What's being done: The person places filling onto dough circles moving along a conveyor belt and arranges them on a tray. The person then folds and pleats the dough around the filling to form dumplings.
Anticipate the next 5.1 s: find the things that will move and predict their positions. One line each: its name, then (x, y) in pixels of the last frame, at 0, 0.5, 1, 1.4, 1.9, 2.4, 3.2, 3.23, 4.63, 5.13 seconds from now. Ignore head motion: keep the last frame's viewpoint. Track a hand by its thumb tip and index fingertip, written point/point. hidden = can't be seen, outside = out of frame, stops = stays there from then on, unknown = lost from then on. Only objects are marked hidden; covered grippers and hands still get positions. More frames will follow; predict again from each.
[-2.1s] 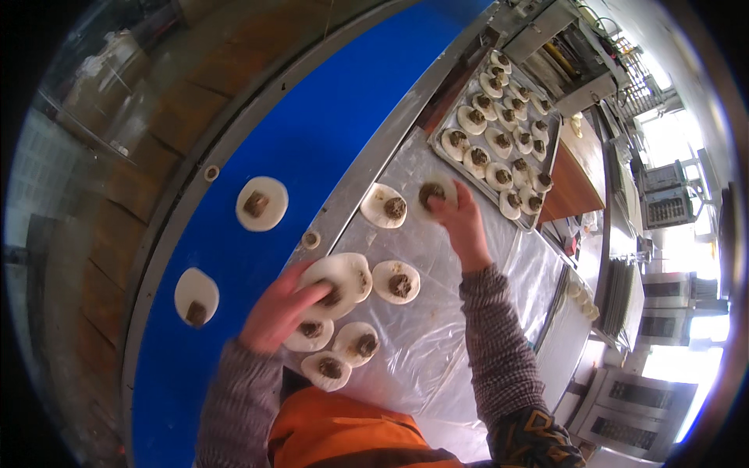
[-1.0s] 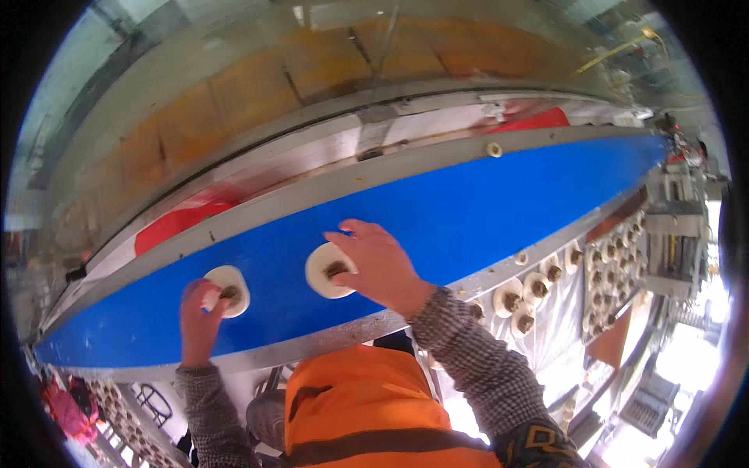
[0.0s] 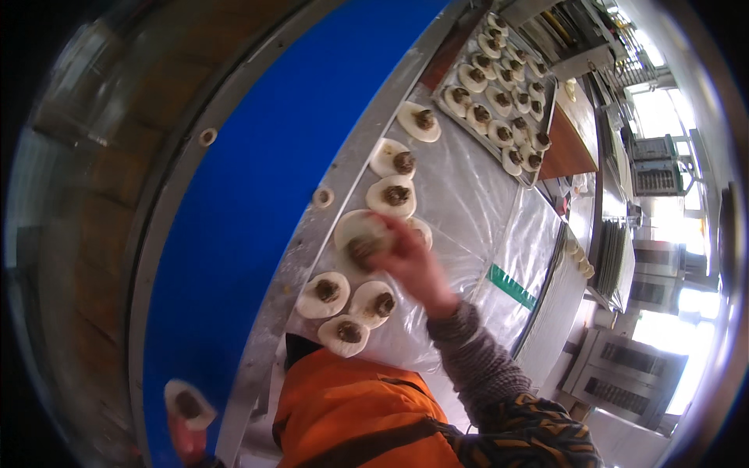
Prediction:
dough circle with filling: (393, 160) (393, 160) (393, 160) (393, 160) (393, 160) (385, 163) (394, 147) (394, 147) (404, 144) (404, 144)
dough circle with filling: (418, 234) (418, 234) (418, 234) (418, 234) (418, 234) (418, 234) (418, 234) (418, 234) (422, 207) (427, 199)
dough circle with filling: (363, 242) (450, 136) (456, 141) stops
dough circle with filling: (190, 405) (454, 191) (444, 168) stops
left hand: (204, 402)/(188, 378) (460, 206)/(450, 184) (438, 172)/(442, 152) (394, 111)/(400, 103) (378, 145)/(380, 139) (358, 198)/(358, 188) (365, 170)/(371, 160) (366, 168)/(372, 158) (385, 287)/(388, 281) (369, 293)/(373, 281)
right hand: (368, 262)/(367, 215) (460, 137)/(461, 122) (465, 145)/(471, 132) (456, 180)/(460, 166) (404, 214)/(405, 196) (406, 176)/(400, 169) (406, 133)/(402, 128) (405, 132)/(402, 128) (435, 201)/(438, 191) (384, 311)/(384, 285)

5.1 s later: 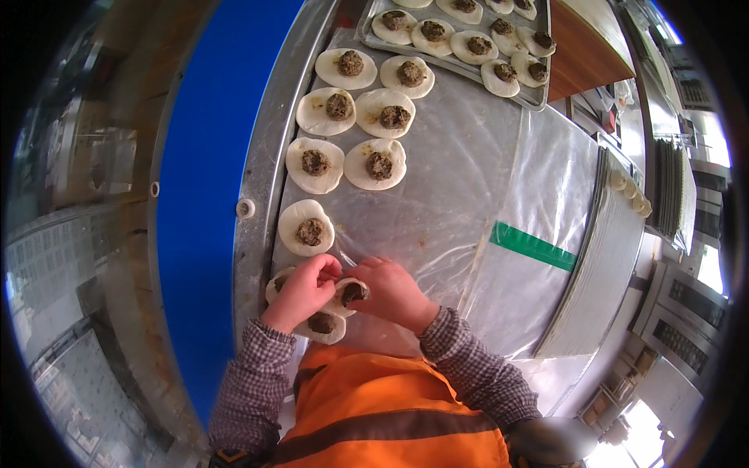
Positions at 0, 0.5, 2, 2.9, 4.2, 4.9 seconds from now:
dough circle with filling: (282, 287) (282, 287) (282, 287) (282, 287) (293, 289) (304, 275)
dough circle with filling: (349, 295) (374, 319) (462, 101) stops
dough circle with filling: (322, 325) (330, 327) (437, 139) stops
dough circle with filling: hidden hidden (231, 69) (210, 238) (351, 285) (351, 285)
dough circle with filling: hidden hidden outside (243, 36) (382, 214) (382, 214)
left hand: (335, 284)/(339, 270) (323, 337)/(323, 313) (227, 94)/(211, 87) (212, 250)/(196, 225) (296, 293)/(290, 270) (306, 281)/(302, 264)
right hand: (356, 300)/(351, 272) (376, 327)/(371, 301) (460, 115)/(456, 102) (256, 43)/(250, 28) (384, 228)/(378, 198) (311, 208)/(295, 187)

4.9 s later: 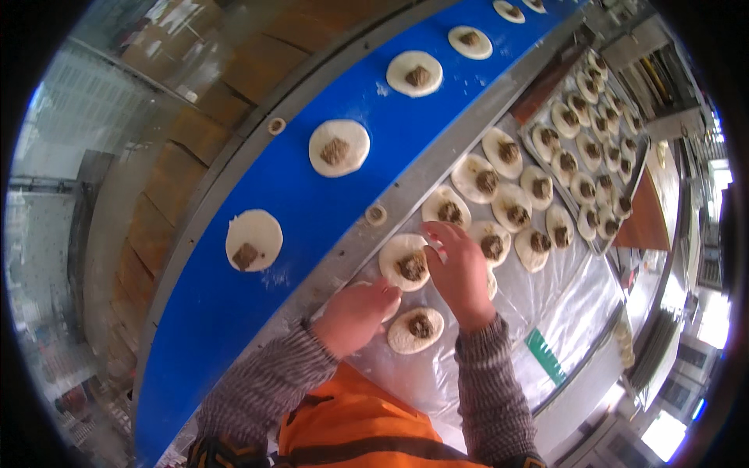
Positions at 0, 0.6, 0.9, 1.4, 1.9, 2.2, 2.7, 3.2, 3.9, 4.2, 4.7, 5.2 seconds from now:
dough circle with filling: (254, 240) (211, 317) (193, 342) (351, 367) (341, 338) stops
dough circle with filling: (339, 147) (263, 241) (215, 291) (435, 376) (397, 355) stops
dough circle with filling: (414, 74) (414, 74) (414, 74) (414, 74) (414, 74) (184, 345) (167, 378) (272, 419) (468, 344) stops
dough circle with filling: (470, 42) (470, 42) (470, 42) (470, 42) (470, 42) (225, 301) (248, 335) (287, 381) (514, 279) stops
dough circle with filling: hidden (395, 33) (395, 33) (395, 33) (395, 33) (395, 33) (395, 33) (395, 33) (395, 33) (144, 391) (135, 398) (358, 417)
dough circle with filling: hidden (459, 7) (459, 7) (459, 7) (459, 7) (459, 7) (459, 7) (459, 7) (459, 7) (158, 361) (266, 386) (431, 381)
lump of brown filling: hidden hidden hidden hidden (400, 98) (400, 98) (400, 98) (400, 98) (400, 98) (415, 161) (435, 284) (444, 380)
left hand: (380, 307)/(387, 290) (201, 325)/(189, 310) (187, 346)/(179, 338) (338, 362)/(343, 338) (198, 335)/(179, 319) (198, 362)/(185, 347) (172, 374)/(168, 371) (251, 413)/(256, 393) (210, 367)/(187, 359) (182, 392)/(168, 384) (167, 410)/(166, 407) (335, 429)/(351, 407)
right hand: (428, 249)/(426, 224) (255, 231)/(258, 200) (228, 310)/(226, 292) (435, 390)/(443, 355) (341, 331)/(331, 300) (222, 324)/(208, 306) (203, 377)/(198, 365) (289, 380)/(274, 344) (404, 289)/(396, 267) (191, 370)/(176, 364) (180, 391)/(179, 387) (433, 391)/(453, 362)

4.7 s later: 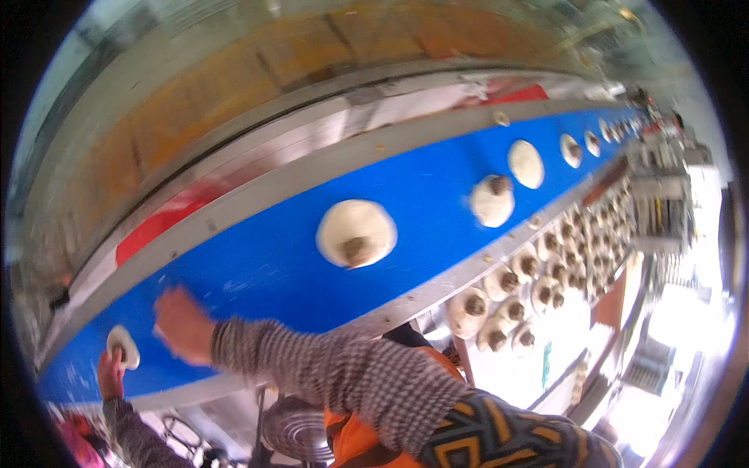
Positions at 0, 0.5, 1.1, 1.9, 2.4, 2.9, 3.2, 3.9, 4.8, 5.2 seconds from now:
dough circle with filling: (122, 347) (447, 389) hidden hidden (502, 369) stops
dough circle with filling: (418, 331) (522, 349) hidden hidden (547, 331) stops
dough circle with filling: (493, 200) (493, 200) (493, 200) (175, 342) (267, 401) (499, 364) (520, 362) hidden hidden (513, 368)
dough circle with filling: (570, 150) (570, 150) (570, 150) (352, 235) (349, 319) (555, 300) stops
dough circle with filling: hidden hidden hidden hidden (574, 173) (574, 173) (574, 173) (369, 238) (261, 345) (518, 355)
dough circle with filling: hidden hidden hidden hidden (599, 188) (599, 188) (599, 188) (457, 200) (363, 312) (560, 341)
lump of brown filling: (546, 282) (521, 358) hidden hidden (558, 330) (558, 330) (559, 330) hidden hidden hidden
left hand: (118, 355)/(114, 349) (431, 403)/(439, 382) (303, 321)/(277, 299) (165, 360)/(157, 342) (286, 374)/(279, 344) (526, 370)/(525, 355) (538, 367)/(542, 354) (367, 251)/(357, 223) (266, 338)/(267, 328) (508, 355)/(499, 338)
right hand: (179, 342)/(178, 335) (510, 367)/(525, 345) (459, 259)/(459, 232) (375, 245)/(378, 207) (381, 351)/(380, 317) (572, 311)/(576, 306) (548, 335)/(556, 323) (459, 203)/(455, 177) (367, 327)/(359, 289) (550, 346)/(556, 331)

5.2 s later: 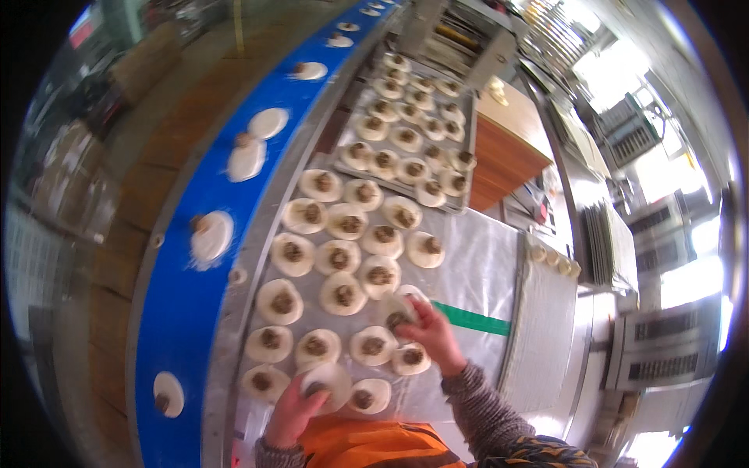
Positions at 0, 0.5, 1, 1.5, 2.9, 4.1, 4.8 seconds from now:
dough circle with filling: (324, 387) (449, 279) hidden hidden (432, 272) stops
dough circle with filling: (398, 314) (420, 244) stops
dough circle with filling: (212, 235) (212, 235) (212, 235) (174, 423) (436, 335) hidden (471, 286)
dough circle with filling: (247, 158) (247, 158) (247, 158) (172, 367) (464, 248) hidden (467, 225)
dough circle with filling: hidden hidden hidden hidden hidden (172, 352) (335, 310)
dough circle with filling: hidden hidden hidden hidden hidden (208, 209) (192, 321)
left hand: (320, 391)/(316, 373) (449, 287)/(442, 282) (178, 335)/(164, 325) (180, 426)/(167, 417) (428, 341)/(427, 328) (176, 371)/(165, 358) (159, 435)/(156, 429)
right hand: (395, 327)/(399, 298) (448, 232)/(450, 221) (291, 244)/(280, 230) (171, 363)/(172, 355) (461, 245)/(458, 234) (223, 212)/(207, 200) (206, 330)/(198, 303)

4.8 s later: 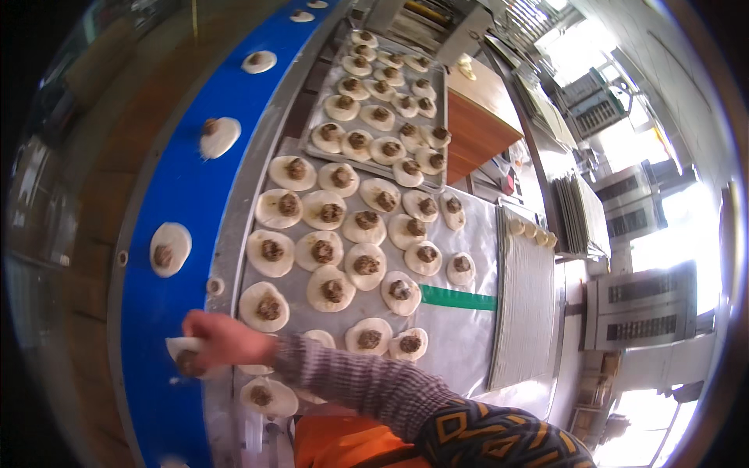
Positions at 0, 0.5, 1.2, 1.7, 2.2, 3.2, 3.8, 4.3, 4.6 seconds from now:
dough circle with filling: (335, 313) (446, 253) (448, 233) (448, 233) (448, 233) (448, 233) (448, 233) hidden hidden
dough circle with filling: (187, 355) (486, 214) (481, 214) (481, 214) (481, 214) (481, 214) (481, 214) hidden hidden
dough circle with filling: hidden hidden (205, 181) (164, 268) (156, 354) (336, 343) (455, 295) hidden hidden
dough circle with filling: hidden hidden (247, 88) (247, 88) (217, 170) (469, 243) (475, 245) hidden hidden
lump of brown filling: hidden hidden hidden hidden hidden hidden (181, 207) (158, 298) (149, 344)
lump of brown filling: hidden hidden hidden hidden hidden hidden (240, 93) (240, 93) (173, 207)
left hand: outside/(171, 467) (447, 240)/(441, 234) (317, 244)/(309, 231) (173, 286)/(158, 272) (175, 375)/(148, 357) (318, 370)/(308, 346) (386, 303)/(372, 285) (173, 301)/(155, 290) (168, 348)/(152, 336)
right hand: (203, 360)/(188, 331) (493, 213)/(487, 201) (455, 211)/(454, 203) (271, 153)/(267, 143) (207, 172)/(203, 163) (468, 243)/(468, 228) (472, 235)/(474, 222) (221, 161)/(206, 146) (195, 207)/(192, 191)

